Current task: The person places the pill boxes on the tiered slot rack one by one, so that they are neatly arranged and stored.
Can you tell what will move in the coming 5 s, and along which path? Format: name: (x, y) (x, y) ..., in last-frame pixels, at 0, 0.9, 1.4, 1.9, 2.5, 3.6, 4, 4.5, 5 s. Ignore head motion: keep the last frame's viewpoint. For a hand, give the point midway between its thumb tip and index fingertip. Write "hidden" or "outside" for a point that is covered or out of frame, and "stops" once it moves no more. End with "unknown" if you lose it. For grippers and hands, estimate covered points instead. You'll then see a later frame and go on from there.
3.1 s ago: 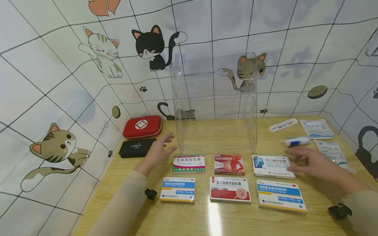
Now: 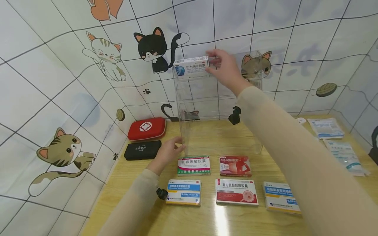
blue, white and yellow pill box: (282, 197) (282, 197) (282, 197) (289, 196) (287, 174) (243, 39) (237, 56) (237, 60) (237, 60)
right hand: (208, 60) (268, 143) (300, 182) (305, 196) (307, 168) (266, 25) (256, 44) (257, 61) (250, 126)

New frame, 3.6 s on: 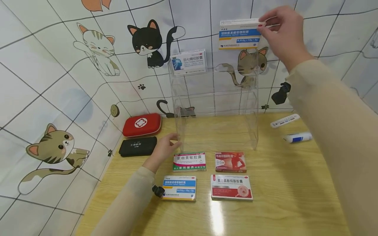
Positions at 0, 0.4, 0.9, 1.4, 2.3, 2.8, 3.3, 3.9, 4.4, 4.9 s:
blue, white and yellow pill box: (240, 34) (233, 52) (234, 56) stops
small red pill box: (230, 162) (230, 162) (230, 162) (230, 162) (230, 162) (230, 161) (229, 157) (210, 92) (197, 77) (191, 84)
right hand: (263, 21) (253, 40) (254, 58) (246, 123) (245, 158) (245, 160) (244, 150) (227, 86) (213, 71) (206, 78)

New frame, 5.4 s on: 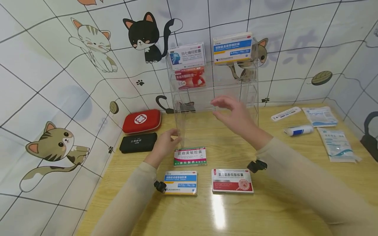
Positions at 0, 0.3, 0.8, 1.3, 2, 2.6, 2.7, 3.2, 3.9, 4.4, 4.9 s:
white and red pill box: (232, 181) (232, 181) (232, 181) (232, 181) (233, 182) (233, 110) (234, 96) (233, 56) (228, 72) stops
right hand: (214, 109) (234, 138) (242, 167) (247, 177) (250, 175) (255, 106) (257, 91) (254, 50) (245, 64) (245, 76) (214, 139)

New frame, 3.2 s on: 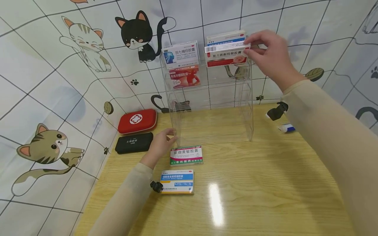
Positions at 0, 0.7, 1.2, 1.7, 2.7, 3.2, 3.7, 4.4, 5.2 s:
white and red pill box: (226, 54) (222, 71) stops
white, green and pink pill box: (186, 155) (186, 155) (186, 155) (186, 155) (187, 155) (197, 154) (194, 110) (188, 95) (188, 99)
right hand: (247, 48) (238, 62) (238, 75) (209, 137) (201, 155) (211, 148) (213, 106) (204, 90) (201, 124)

